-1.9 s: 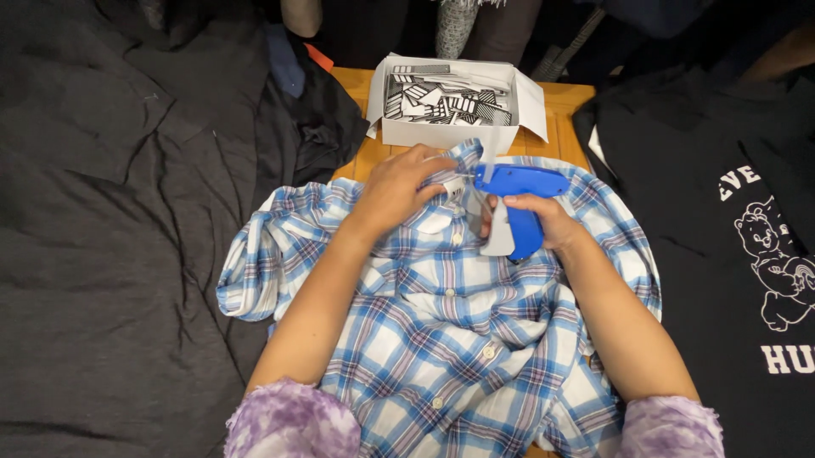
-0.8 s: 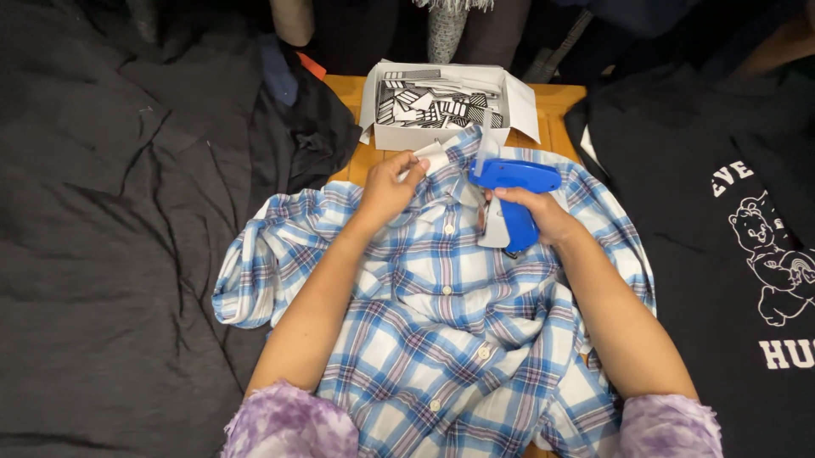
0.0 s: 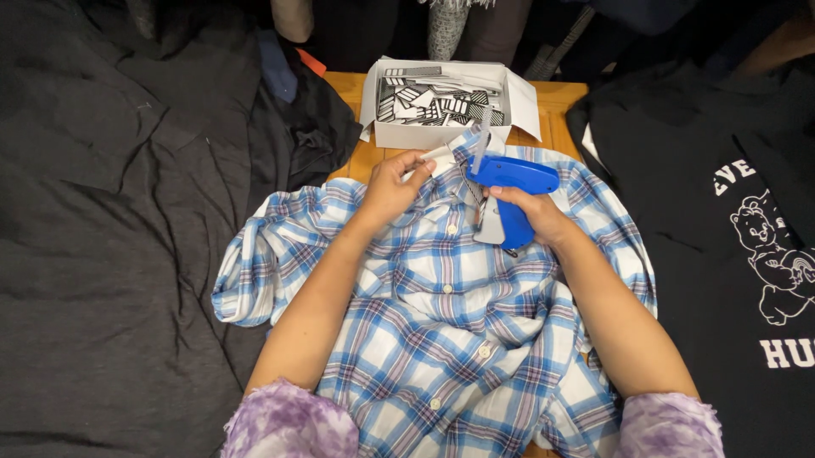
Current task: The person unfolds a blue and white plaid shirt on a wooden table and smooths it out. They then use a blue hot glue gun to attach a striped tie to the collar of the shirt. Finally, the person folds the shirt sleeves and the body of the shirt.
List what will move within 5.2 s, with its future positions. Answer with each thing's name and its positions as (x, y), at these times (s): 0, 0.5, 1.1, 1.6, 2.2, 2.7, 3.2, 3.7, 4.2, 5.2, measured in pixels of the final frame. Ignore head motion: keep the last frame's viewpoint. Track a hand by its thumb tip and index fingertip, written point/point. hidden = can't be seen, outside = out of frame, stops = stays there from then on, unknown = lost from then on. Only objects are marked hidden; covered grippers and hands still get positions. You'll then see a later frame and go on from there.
blue tagging gun: (513, 184) (505, 188) (509, 187) (508, 192) (507, 191) (501, 192) (525, 180) (508, 190) (501, 191) (473, 83)
black and white striped tag: (463, 190) (463, 193) (466, 197) (463, 208) (460, 205) (451, 197) (470, 184) (452, 202) (451, 203) (429, 194)
left hand: (433, 167)/(436, 166) (445, 175)/(449, 166) (446, 166)/(460, 174) (464, 175)/(457, 166) (463, 179)/(458, 170) (439, 176)/(438, 171) (402, 158)/(399, 157) (435, 178)/(448, 170) (427, 172)/(437, 171) (413, 191)/(397, 168)
right hand: (491, 192)/(490, 183) (479, 195)/(479, 183) (479, 182)/(474, 175) (479, 192)/(471, 199) (490, 185)/(482, 211) (471, 188)/(475, 212) (497, 178)/(502, 201) (477, 196)/(482, 214) (469, 201)/(477, 216) (490, 91)/(476, 65)

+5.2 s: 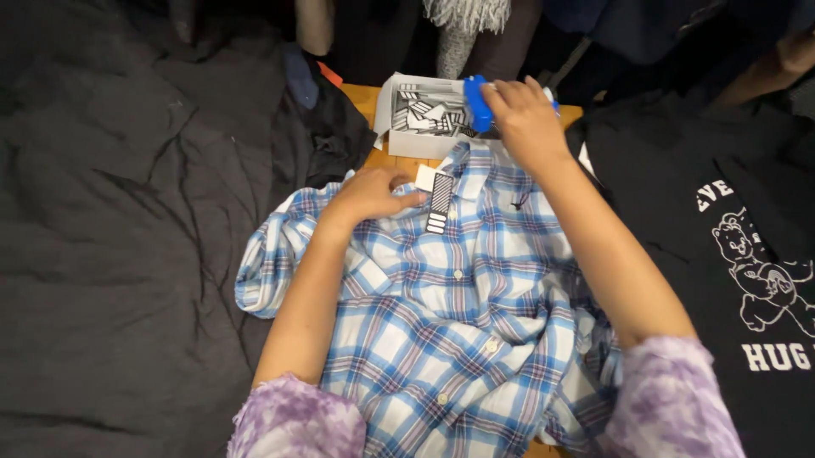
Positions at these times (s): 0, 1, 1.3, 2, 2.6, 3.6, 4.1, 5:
blue and white plaid shirt: (452, 295) (448, 302) (451, 300) (445, 288) (458, 273) (454, 291) (462, 307) (454, 294)
black and white striped tag: (439, 202) (495, 204) (483, 213) (458, 187) (481, 166) (482, 188) stops
left hand: (426, 198)/(409, 177) (416, 187)/(411, 170) (423, 186)/(420, 166) (364, 169)/(356, 160) (353, 131)/(359, 109) (267, 165)/(253, 157) (396, 344)/(398, 306) (610, 311)/(612, 301)
right hand: (498, 110)/(486, 86) (488, 227)/(494, 212) (489, 227)/(484, 218) (562, 199)/(570, 187) (606, 166)/(626, 151) (698, 198)/(699, 199) (572, 368)/(550, 333) (662, 308)/(683, 291)

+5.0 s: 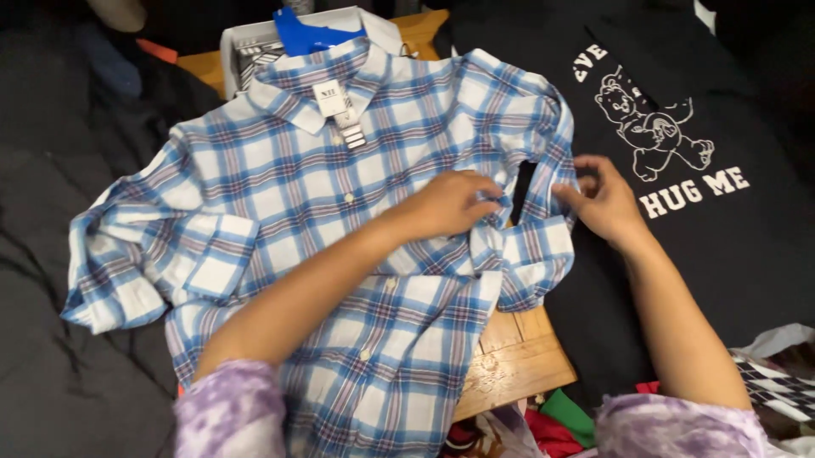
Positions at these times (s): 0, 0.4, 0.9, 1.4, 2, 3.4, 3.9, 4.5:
blue and white plaid shirt: (357, 242) (360, 236) (363, 231) (352, 233) (355, 222) (351, 257) stops
left hand: (499, 207)/(502, 197) (583, 251)/(590, 250) (568, 267)/(553, 263) (573, 162)/(580, 147) (586, 144)/(585, 134) (308, 152)/(315, 140) (171, 210)/(160, 182) (94, 238)/(90, 221)
right hand: (557, 188)/(573, 165) (642, 120)/(653, 106) (565, 259)/(564, 236) outside outside (383, 158)/(377, 144) (313, 193)/(303, 173) (194, 223)/(187, 202)

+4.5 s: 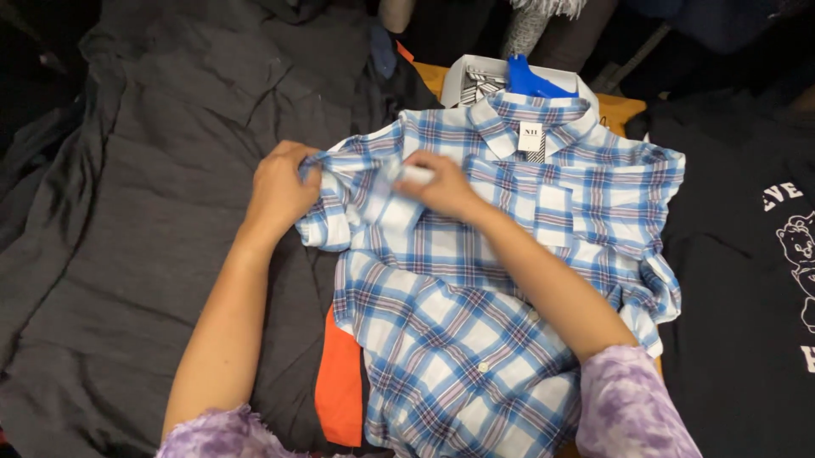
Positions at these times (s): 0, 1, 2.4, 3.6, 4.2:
blue and white plaid shirt: (503, 274) (501, 269) (506, 275) (514, 212) (518, 207)
left hand: (317, 169)/(319, 155) (382, 155)/(364, 138) (425, 250)/(435, 223) (420, 172)/(408, 157) (430, 169)/(409, 111)
right hand: (392, 189)/(395, 171) (699, 163)/(703, 155) (547, 226)/(548, 212) (637, 190)/(628, 172) (602, 231)/(659, 222)

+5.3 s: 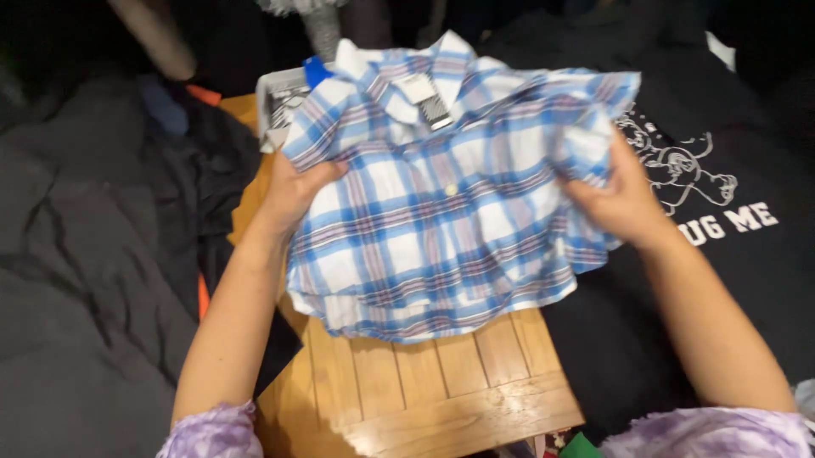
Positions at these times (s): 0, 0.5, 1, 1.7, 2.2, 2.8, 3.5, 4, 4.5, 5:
blue and white plaid shirt: (446, 204) (609, 132) (577, 123) (580, 145) (584, 157) (583, 127) (593, 102) (600, 103) (598, 102) (602, 131)
black and white striped tag: (434, 109) (630, 22) (597, 35) (604, 63) (601, 70) (601, 41) (611, 43) stops
left hand: (347, 170)/(337, 132) (529, 74)/(521, 54) (503, 84)/(479, 66) (507, 75)/(477, 72) (489, 71)/(487, 70) (501, 65)/(496, 41) (531, 157)/(541, 146) (556, 150)/(557, 146) (553, 123)/(576, 90) (594, 242)/(614, 222)
right hand: (559, 185)/(573, 127) (762, 104)/(803, 41) (696, 107)/(723, 98) (733, 88)/(749, 61) (676, 71)/(673, 70) (658, 49)/(666, 45) (628, 189)/(658, 145) (657, 174)/(637, 150) (622, 172)/(666, 128) (812, 179)/outside

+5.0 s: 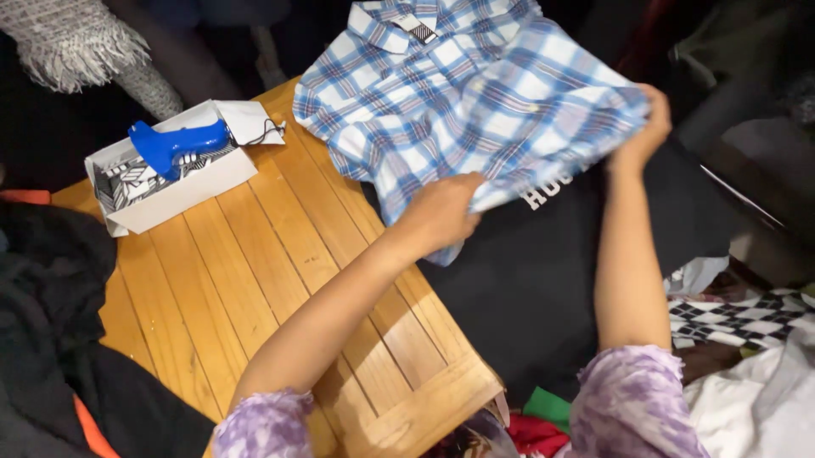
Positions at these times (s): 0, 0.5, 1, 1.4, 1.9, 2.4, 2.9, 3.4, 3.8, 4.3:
blue and white plaid shirt: (458, 108) (510, 162) (538, 182) (526, 187) (526, 187) (523, 175) (520, 164) (517, 165) (524, 153) (521, 151)
left hand: (471, 215)/(482, 191) (536, 295)/(524, 300) (585, 357)/(551, 349) (571, 353)/(574, 351) (455, 188)/(452, 164) (463, 135)/(443, 138) (435, 66)/(447, 76) (419, 111)/(398, 94) (368, 98)/(352, 92) (317, 99)/(316, 96)
right hand: (630, 102)/(634, 87) (776, 189)/(785, 178) outside (789, 272)/(774, 244) (523, 137)/(526, 128) (500, 89)/(494, 82) (503, 66)/(492, 40) (429, 81)/(441, 75) (443, 84)/(458, 68) (403, 46)/(398, 48)

